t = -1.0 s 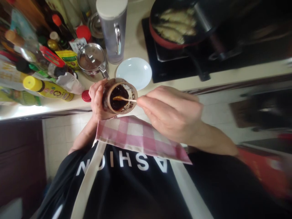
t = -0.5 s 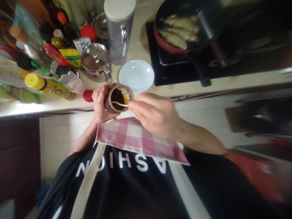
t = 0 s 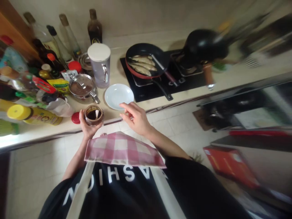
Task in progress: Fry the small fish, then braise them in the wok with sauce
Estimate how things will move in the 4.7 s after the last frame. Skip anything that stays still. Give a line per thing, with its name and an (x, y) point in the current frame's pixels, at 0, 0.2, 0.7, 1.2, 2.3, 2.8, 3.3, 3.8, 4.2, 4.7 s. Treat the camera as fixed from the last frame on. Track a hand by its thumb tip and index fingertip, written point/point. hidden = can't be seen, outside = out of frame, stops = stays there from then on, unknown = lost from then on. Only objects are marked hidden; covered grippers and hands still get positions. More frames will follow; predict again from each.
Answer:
small sauce spoon: (96, 112) (94, 110) (91, 106) (89, 104) stops
black spatula with metal shaft: (158, 63) (158, 63) (158, 63) (158, 63) hidden (180, 59) (178, 56) (180, 54) (180, 56) (178, 63)
right hand: (121, 115)/(118, 107) (128, 118)/(126, 113) (135, 125)/(137, 119) (168, 93)/(179, 80) unknown

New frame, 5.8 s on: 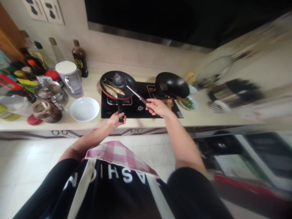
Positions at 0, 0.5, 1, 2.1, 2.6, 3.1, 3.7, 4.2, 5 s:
black spatula with metal shaft: (133, 91) (136, 91) (137, 97) (135, 97) (133, 99) (130, 98) (126, 97) (127, 95) (133, 92)
bunch of small fish: (112, 88) (113, 88) (114, 87) (113, 87) (112, 86) (111, 86) (115, 83) stops
left hand: (125, 114)/(123, 114) (125, 114)/(123, 114) (125, 114)/(123, 114) (125, 114)/(123, 114) (125, 114)/(123, 114) (125, 114)/(123, 114) (126, 114)/(123, 114) (125, 112)/(122, 114) (97, 129)/(96, 128)
right hand: (146, 105)/(144, 101) (145, 102)/(144, 101) (147, 106)/(147, 106) (147, 110)/(146, 107) (144, 111)/(142, 109) (141, 110)/(141, 110) (138, 112)/(137, 106) (139, 111)/(138, 105) (148, 108)/(144, 100)

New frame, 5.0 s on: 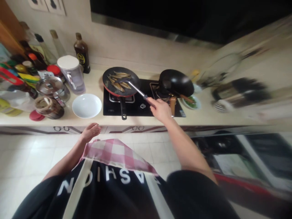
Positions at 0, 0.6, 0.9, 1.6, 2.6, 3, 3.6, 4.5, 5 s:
black spatula with metal shaft: (136, 89) (134, 83) (136, 85) (135, 95) (134, 86) (136, 86) (133, 82) (133, 84) (140, 86)
left hand: (99, 126)/(98, 125) (92, 126)/(91, 126) (93, 125)/(92, 124) (93, 124)/(93, 124) (91, 125)/(92, 124) (93, 124)/(93, 124) (95, 125)/(94, 125) stops
right hand: (151, 106)/(147, 97) (142, 97)/(141, 90) (145, 101)/(143, 93) (152, 111)/(146, 103) (142, 101)/(141, 93) (144, 103)/(143, 95) (140, 97)/(138, 90) (140, 99)/(139, 93) (147, 105)/(147, 97)

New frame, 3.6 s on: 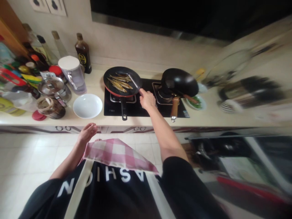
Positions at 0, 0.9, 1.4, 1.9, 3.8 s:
black spatula with metal shaft: (134, 82) (134, 84) (141, 86) (136, 84) (132, 88)
left hand: (95, 125)/(94, 125) (95, 124)/(94, 124) (96, 124)/(95, 124) (96, 125)/(95, 125) (102, 126)/(101, 127)
right hand: (141, 97)/(140, 90) (142, 99)/(140, 93) (148, 105)/(149, 97) (142, 101)/(143, 94) unknown

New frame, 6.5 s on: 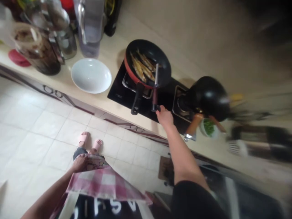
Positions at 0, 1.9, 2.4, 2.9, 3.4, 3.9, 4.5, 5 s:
right hand: (156, 110)/(160, 107) (161, 109)/(165, 112) (160, 112)/(165, 114) (134, 146)/(132, 147) (132, 131)/(134, 124) (137, 126)/(139, 119) (142, 126)/(142, 119) (141, 126)/(143, 119)

